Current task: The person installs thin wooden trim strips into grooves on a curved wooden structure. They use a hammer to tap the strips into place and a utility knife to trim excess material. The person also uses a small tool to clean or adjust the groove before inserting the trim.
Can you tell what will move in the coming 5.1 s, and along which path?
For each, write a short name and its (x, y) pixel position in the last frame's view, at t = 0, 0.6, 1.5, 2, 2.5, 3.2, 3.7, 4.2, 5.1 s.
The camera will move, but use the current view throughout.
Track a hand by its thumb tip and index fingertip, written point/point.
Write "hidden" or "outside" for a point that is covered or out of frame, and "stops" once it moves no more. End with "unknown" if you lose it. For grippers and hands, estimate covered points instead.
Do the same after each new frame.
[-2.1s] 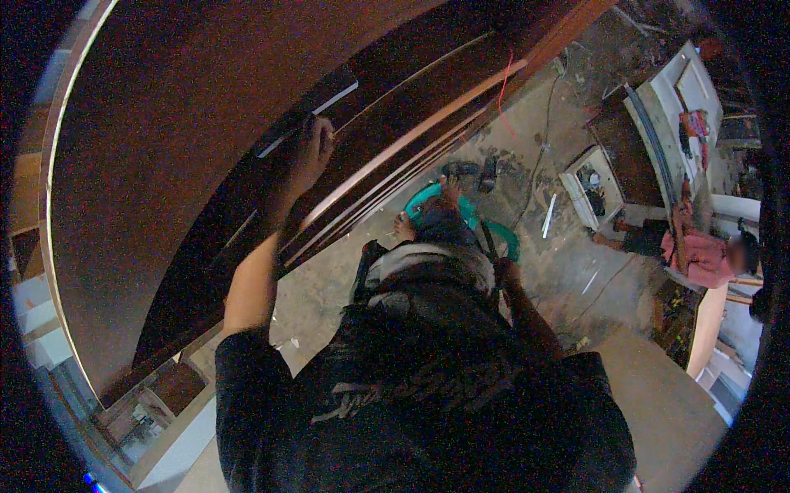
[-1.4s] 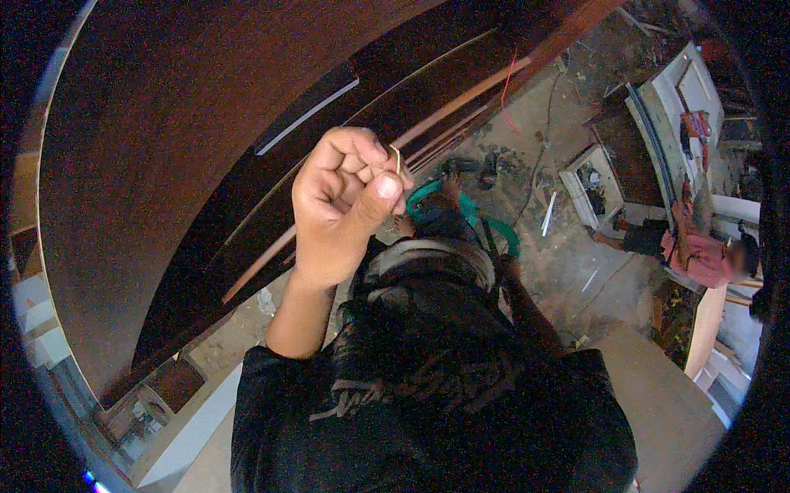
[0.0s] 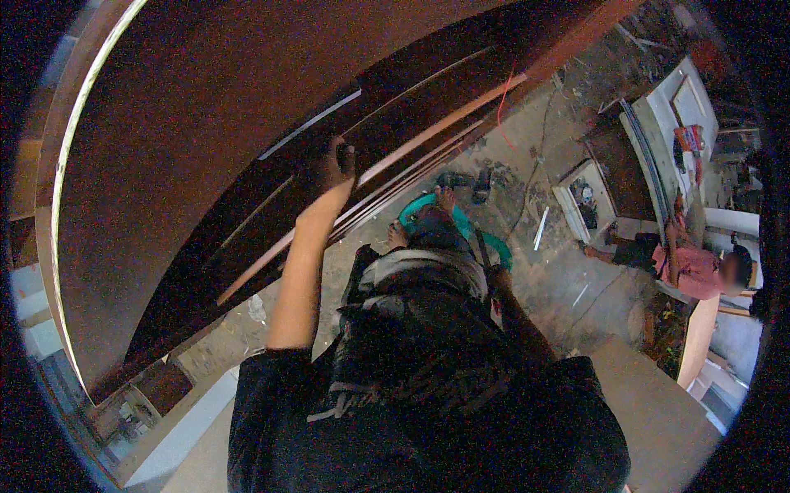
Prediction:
flat metal file with red handle: (484, 253) (483, 254) (484, 255) (483, 256) (477, 260) (480, 253) (483, 256) (484, 262) (496, 267)
left hand: (348, 154)/(338, 142) (327, 155)/(324, 137) (335, 157)/(333, 144) (335, 162)/(331, 154) (327, 169)/(329, 157) (360, 179)/(336, 157) (364, 160)/(337, 140) (389, 167)/(367, 148) (423, 178)/(379, 150)
right hand: (483, 271)/(489, 273) (485, 271)/(489, 274) (487, 268)/(491, 272) (482, 273)/(487, 272) (483, 265)/(484, 251) (480, 274)/(484, 274) (483, 279)/(487, 278) (485, 273)/(488, 272) (493, 278)/(500, 279)

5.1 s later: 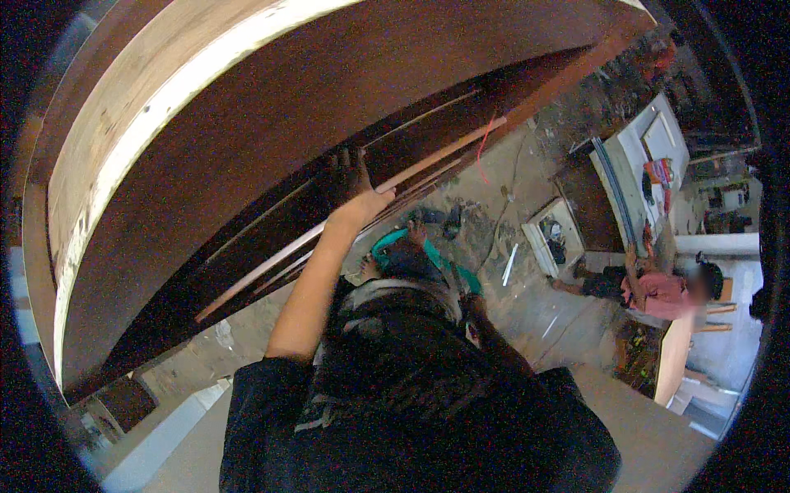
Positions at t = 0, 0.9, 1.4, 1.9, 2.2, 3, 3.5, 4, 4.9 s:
flat metal file with red handle: (460, 291) (412, 149) (371, 144) (360, 126) (366, 123) (361, 132) (359, 118) (353, 121) (358, 115)
left hand: (394, 195)/(356, 168) (345, 216)/(302, 191) (345, 215)/(291, 195) (343, 210)/(311, 183) (330, 207)/(310, 181) (327, 204)/(318, 188) (317, 198)/(310, 179) (312, 197)/(307, 178) (314, 198)/(314, 183)
right hand: (457, 301)/(464, 303) (431, 153)/(423, 139) (384, 146)/(369, 141) (380, 126)/(372, 119) (378, 124)/(374, 111) (372, 135)/(365, 123) (376, 119)/(366, 109) (365, 119)/(369, 111) (371, 113)/(373, 106)

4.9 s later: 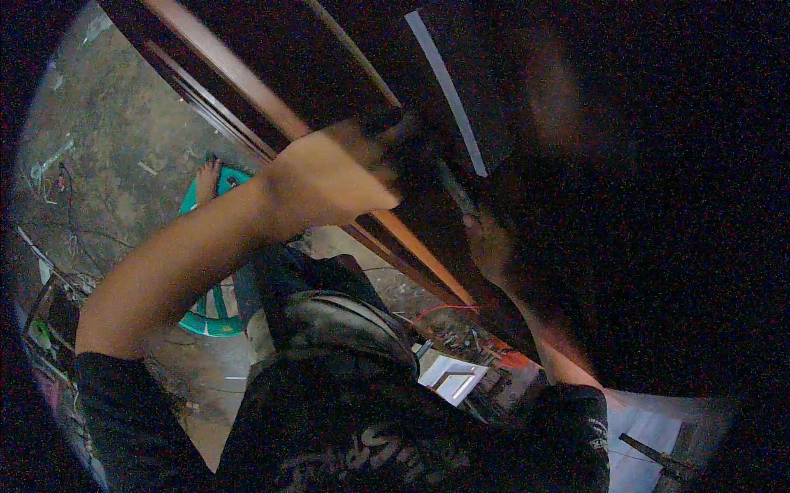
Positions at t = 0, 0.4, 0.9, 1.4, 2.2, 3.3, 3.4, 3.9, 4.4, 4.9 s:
flat metal file with red handle: (460, 197) (454, 200) (459, 184) (457, 212) (482, 229) (460, 229) (468, 226) (474, 243) (437, 213) (434, 202)
left hand: (366, 191)/(391, 184) (363, 189)/(379, 185) (364, 160)/(386, 150) (380, 208)/(394, 203) (422, 245)/(434, 237) (401, 243)/(419, 232) (395, 241)/(413, 233) (409, 259)/(428, 252) (382, 232)/(369, 209) (366, 151)/(382, 127)
right hand: (469, 218)/(474, 214) (459, 219)/(467, 210) (470, 198)/(471, 190) (465, 233)/(470, 224) (487, 254)/(488, 251) (468, 252)/(470, 249) (470, 251)/(472, 248) (478, 265)/(483, 263) (445, 232)/(451, 225) (430, 213)/(420, 227)

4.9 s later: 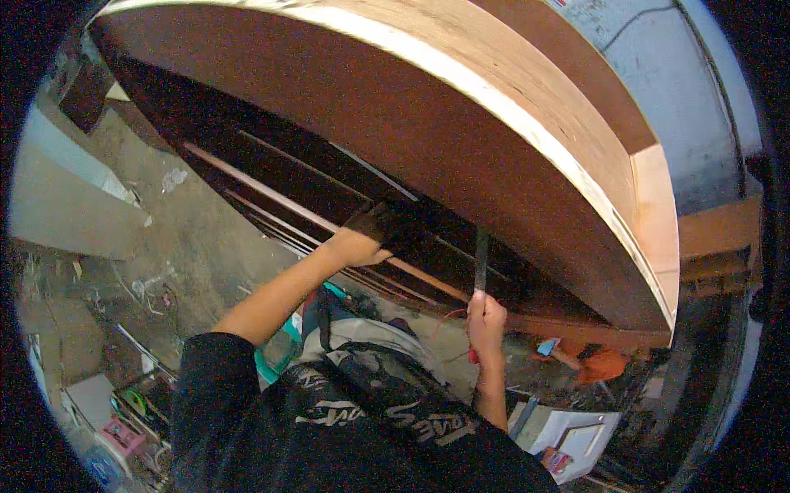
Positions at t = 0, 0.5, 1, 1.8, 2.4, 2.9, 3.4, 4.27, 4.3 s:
flat metal file with red handle: (480, 281) (450, 285) (456, 290) (507, 275) (506, 265) (485, 313) (504, 338) (537, 379) (539, 376)
wad of white tape: hidden hidden hidden hidden hidden (428, 238) (427, 284) (449, 319) (453, 313)
left hand: (392, 253)/(399, 225) (402, 225)/(405, 209) (405, 212)/(412, 188) (415, 249)/(411, 210) (377, 212)/(373, 193) (427, 241)/(430, 238) (434, 259)/(445, 274) (533, 292)/(495, 317) (543, 276)/(503, 309)
right hand: (477, 294)/(474, 312) (455, 310)/(454, 322) (458, 321)/(452, 314) (512, 292)/(508, 267) (501, 268)/(500, 265) (526, 347)/(528, 323) (535, 395)/(546, 368) (553, 421)/(553, 410) (551, 421)/(552, 407)

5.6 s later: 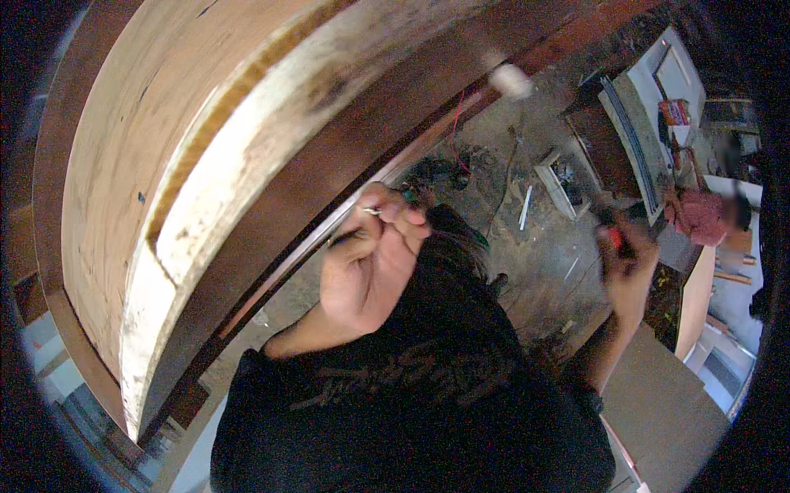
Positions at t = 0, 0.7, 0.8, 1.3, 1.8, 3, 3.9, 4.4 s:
flat metal file with red handle: (578, 173) (540, 260) (538, 260) (538, 275) (528, 294) (510, 347) (545, 316) (531, 325)
wad of white tape: (510, 81) (469, 215) (468, 217) (472, 235) (468, 243) (445, 340) (449, 327) (421, 331)
left hand: (366, 219)/(377, 210) (447, 226)/(425, 222) (445, 230)/(425, 218) (465, 254)/(459, 211) (476, 231)/(461, 223) (476, 383)/(462, 358) (451, 323)/(459, 319) (416, 313)/(429, 324)
right hand: (595, 243)/(604, 236) (587, 307)/(589, 280) (585, 309)/(587, 282) (581, 325)/(585, 300) (547, 331)/(549, 332) (546, 327)/(551, 323) (595, 308)/(600, 303) (588, 334)/(594, 307)

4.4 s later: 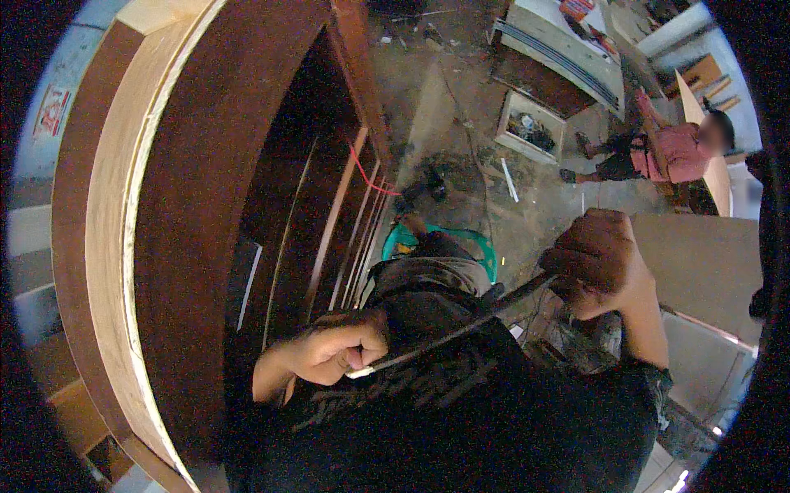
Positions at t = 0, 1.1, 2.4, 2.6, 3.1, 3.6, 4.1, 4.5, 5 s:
flat metal file with red handle: (479, 319) (444, 298) (540, 349) (531, 364) (561, 299) (600, 315) (562, 298) (538, 295) (509, 305)
wad of white tape: (359, 371) (343, 302) (428, 403) (421, 416) (456, 317) (478, 383) (451, 337) (439, 314) (425, 321)
left hand: (360, 355)/(370, 362) (325, 312)/(344, 293) (421, 390)/(394, 368) (412, 398)/(388, 379) (403, 372)/(404, 327) (477, 410)/(493, 381) (475, 370)/(467, 350) (472, 347)/(449, 329) (449, 344)/(429, 320)
right hand: (566, 289)/(553, 260) (530, 308)/(532, 285) (607, 327)/(612, 304) (602, 343)/(608, 321) (633, 295)/(638, 275) (680, 261)/(662, 234) (618, 249)/(621, 240) (581, 265)/(593, 253) (535, 290)/(537, 271)

